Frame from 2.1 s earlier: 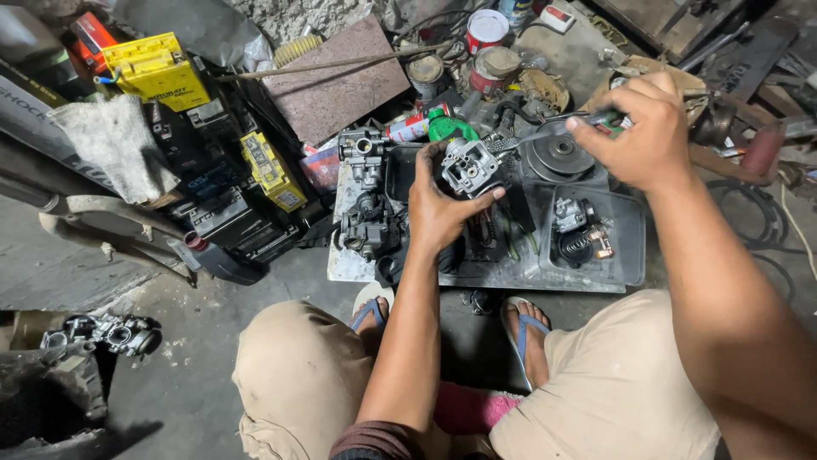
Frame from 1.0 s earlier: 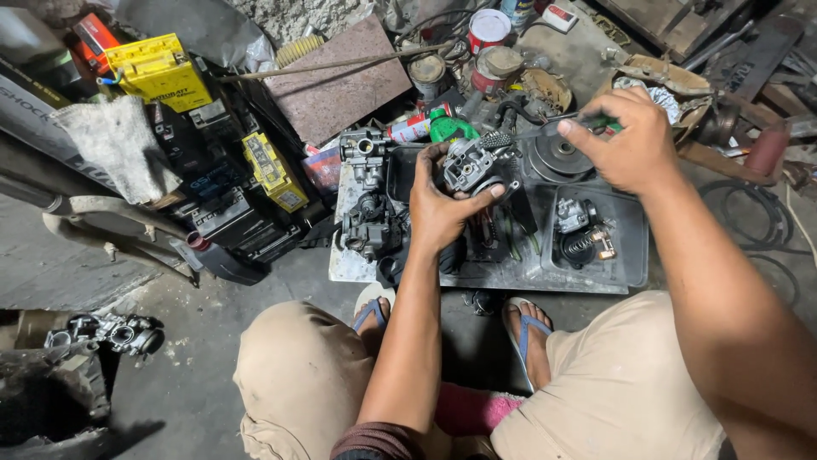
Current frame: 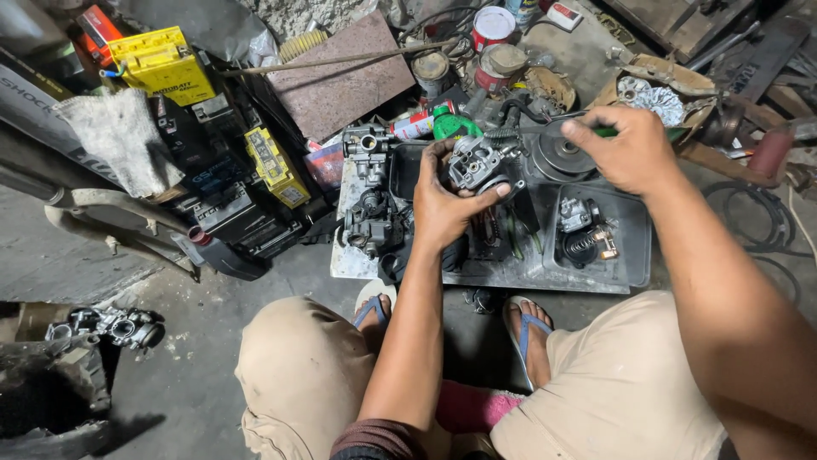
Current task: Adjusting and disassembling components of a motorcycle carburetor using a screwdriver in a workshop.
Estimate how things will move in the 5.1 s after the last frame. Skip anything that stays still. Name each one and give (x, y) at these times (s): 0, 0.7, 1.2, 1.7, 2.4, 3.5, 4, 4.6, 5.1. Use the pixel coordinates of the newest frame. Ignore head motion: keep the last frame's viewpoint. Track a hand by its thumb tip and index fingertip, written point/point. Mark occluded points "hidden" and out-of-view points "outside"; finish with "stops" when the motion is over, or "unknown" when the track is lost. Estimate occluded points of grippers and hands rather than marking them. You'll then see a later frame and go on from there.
left hand: (503, 189)/(456, 144) (506, 192)/(462, 150) (507, 190)/(459, 148) (508, 191)/(459, 148) (501, 190)/(458, 149) (427, 150)/(466, 148) (437, 151)/(483, 158) (441, 152)/(491, 170) (440, 157)/(495, 173)
right hand: (567, 129)/(574, 128) (574, 132)/(582, 129) (581, 131)/(589, 131) (575, 135)/(583, 132) (582, 131)/(594, 128) (569, 125)/(587, 123) (577, 118)/(609, 114) (578, 122)/(602, 115) (576, 120)/(592, 121)

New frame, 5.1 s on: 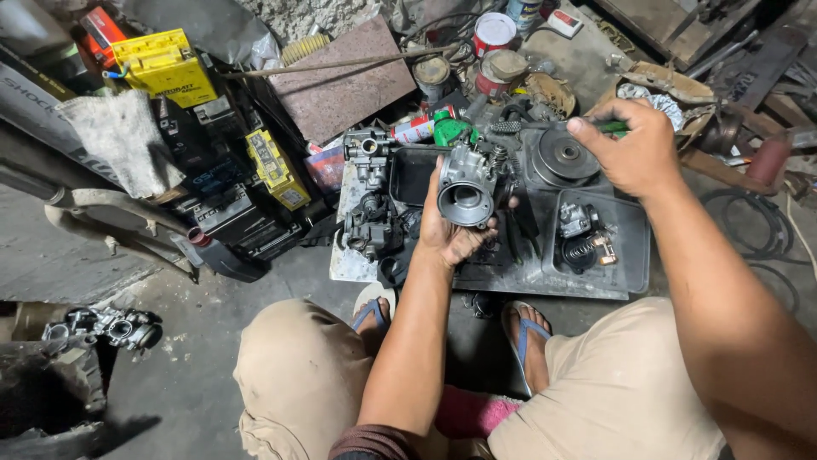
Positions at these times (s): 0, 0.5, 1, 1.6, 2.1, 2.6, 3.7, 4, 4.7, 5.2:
silver carburetor body: (468, 183) (460, 188) (461, 187) (471, 181) (475, 174) (476, 172) (474, 168) (466, 159) (467, 163) (473, 162)
green-handled toothbrush: (566, 126) (561, 134) (567, 136) (574, 135) (578, 124) (564, 128) (556, 132) (567, 124) (549, 124) (536, 128)
left hand: (439, 161)/(494, 177) (437, 166)/(498, 181) (434, 160)/(492, 168) (440, 157)/(489, 174) (437, 156)/(488, 171) (438, 158)/(485, 162) (443, 155)/(473, 171) (441, 153)/(466, 165) (450, 156)/(454, 159) (467, 160)/(440, 159)
right hand: (574, 125)/(590, 126) (568, 135)/(582, 131) (571, 137)/(584, 139) (578, 133)/(593, 133) (587, 122)/(612, 117) (576, 128)/(600, 116) (566, 130)/(596, 122) (574, 123)/(613, 119) (560, 123)/(592, 118) (545, 130)/(583, 126)

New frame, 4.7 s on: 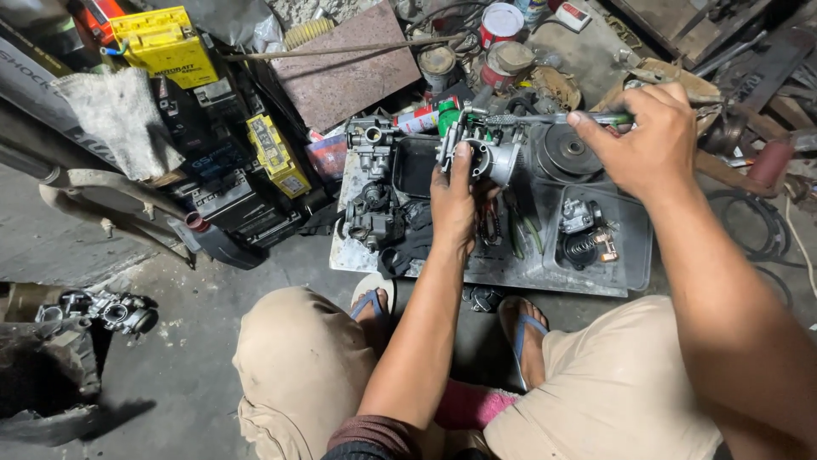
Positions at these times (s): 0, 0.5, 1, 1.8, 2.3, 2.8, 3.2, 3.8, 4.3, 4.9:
left hand: (461, 147)/(463, 151) (479, 152)/(449, 150) (482, 152)/(442, 156) (484, 153)/(439, 157) (479, 151)/(458, 148) (474, 151)/(442, 159) (475, 150)/(440, 166) (481, 151)/(465, 151) (483, 153)/(447, 164) (476, 149)/(457, 153)
right hand: (573, 118)/(606, 114) (557, 125)/(596, 122) (557, 123)/(597, 118) (556, 124)/(593, 120) (560, 122)/(600, 120) (575, 116)/(612, 115) (563, 118)/(600, 116) (562, 119)/(598, 112) (564, 119)/(602, 112) (570, 116)/(602, 112)

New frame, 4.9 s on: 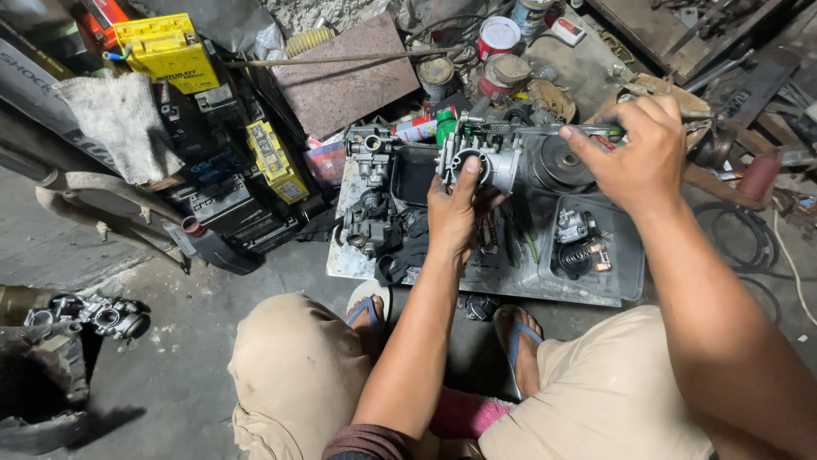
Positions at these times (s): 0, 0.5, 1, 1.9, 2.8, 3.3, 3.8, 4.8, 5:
silver carburetor body: (477, 162) (474, 162) (458, 163) (467, 175) (467, 184) stops
green-handled toothbrush: (558, 129) (555, 130) (589, 114) (561, 142) (575, 133) (576, 144) (578, 150) (573, 148) (566, 151)
left hand: (473, 160)/(454, 163) (471, 160)/(437, 173) (426, 158)/(484, 161) (434, 162)/(486, 171) (432, 163)/(487, 180) (435, 165)/(484, 194) (433, 168)/(479, 200) (433, 166)/(481, 189) (435, 166)/(484, 193)
right hand: (564, 130)/(596, 127) (561, 132)/(598, 127) (602, 111)/(626, 118) (570, 142)/(602, 132) (586, 133)/(620, 127) (586, 143)/(606, 137) (589, 151)/(608, 145) (583, 145)/(608, 138) (576, 151)/(591, 144)

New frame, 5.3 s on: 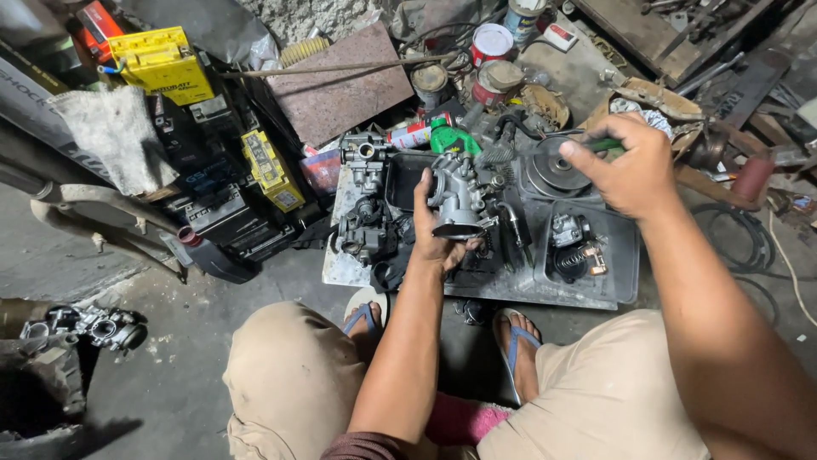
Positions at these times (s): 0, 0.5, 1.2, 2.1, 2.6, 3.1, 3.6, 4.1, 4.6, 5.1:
silver carburetor body: (457, 195) (458, 193) (461, 192) (479, 139) (485, 153) (487, 148) (492, 165) (460, 166) (435, 149) (436, 144)
green-handled toothbrush: (559, 151) (553, 150) (558, 147) (573, 117) (590, 105) (589, 115) (562, 131) (520, 171) (512, 171) (502, 186)
left hand: (426, 172)/(473, 196) (426, 172)/(473, 200) (428, 171)/(474, 199) (501, 130)/(458, 142) (490, 124)/(477, 131) (495, 127)/(467, 140) (510, 147)/(485, 170) (480, 169)/(426, 154) (458, 169)/(404, 140) (452, 180)/(413, 121)
right hand: (566, 148)/(587, 144) (562, 151)/(582, 145) (566, 147)/(587, 145) (587, 120)/(612, 127) (605, 103)/(627, 116) (602, 112)/(628, 123) (569, 130)/(591, 132) (530, 185)/(533, 170) (521, 182)/(524, 169) (508, 195)/(513, 189)

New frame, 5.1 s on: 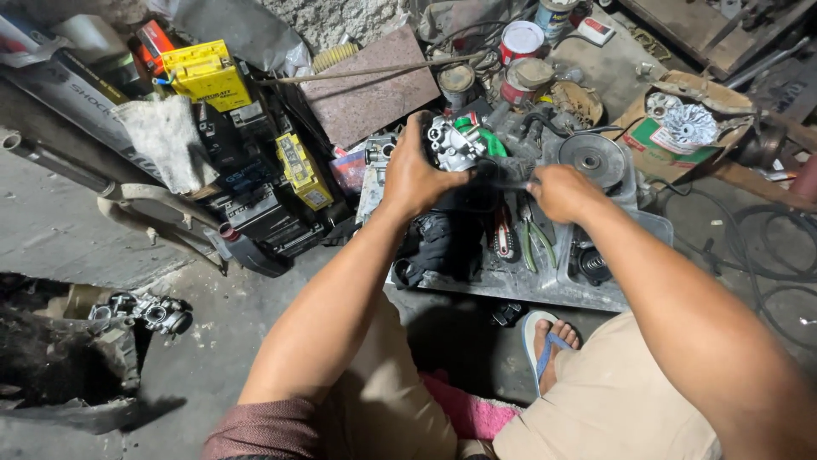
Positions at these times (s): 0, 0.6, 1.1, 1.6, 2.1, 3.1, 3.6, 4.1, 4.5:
green-handled toothbrush: (521, 185) (560, 131) (539, 142) (535, 152) (529, 146) (525, 134) (519, 141) (517, 154) (525, 138)
right hand: (526, 195)/(532, 188) (573, 140)/(586, 146) (552, 144)/(571, 138) (549, 154)/(569, 140) (546, 148)/(571, 145) (542, 144)/(566, 138) (537, 146)/(558, 149) (532, 161)/(556, 153) (543, 144)/(569, 145)

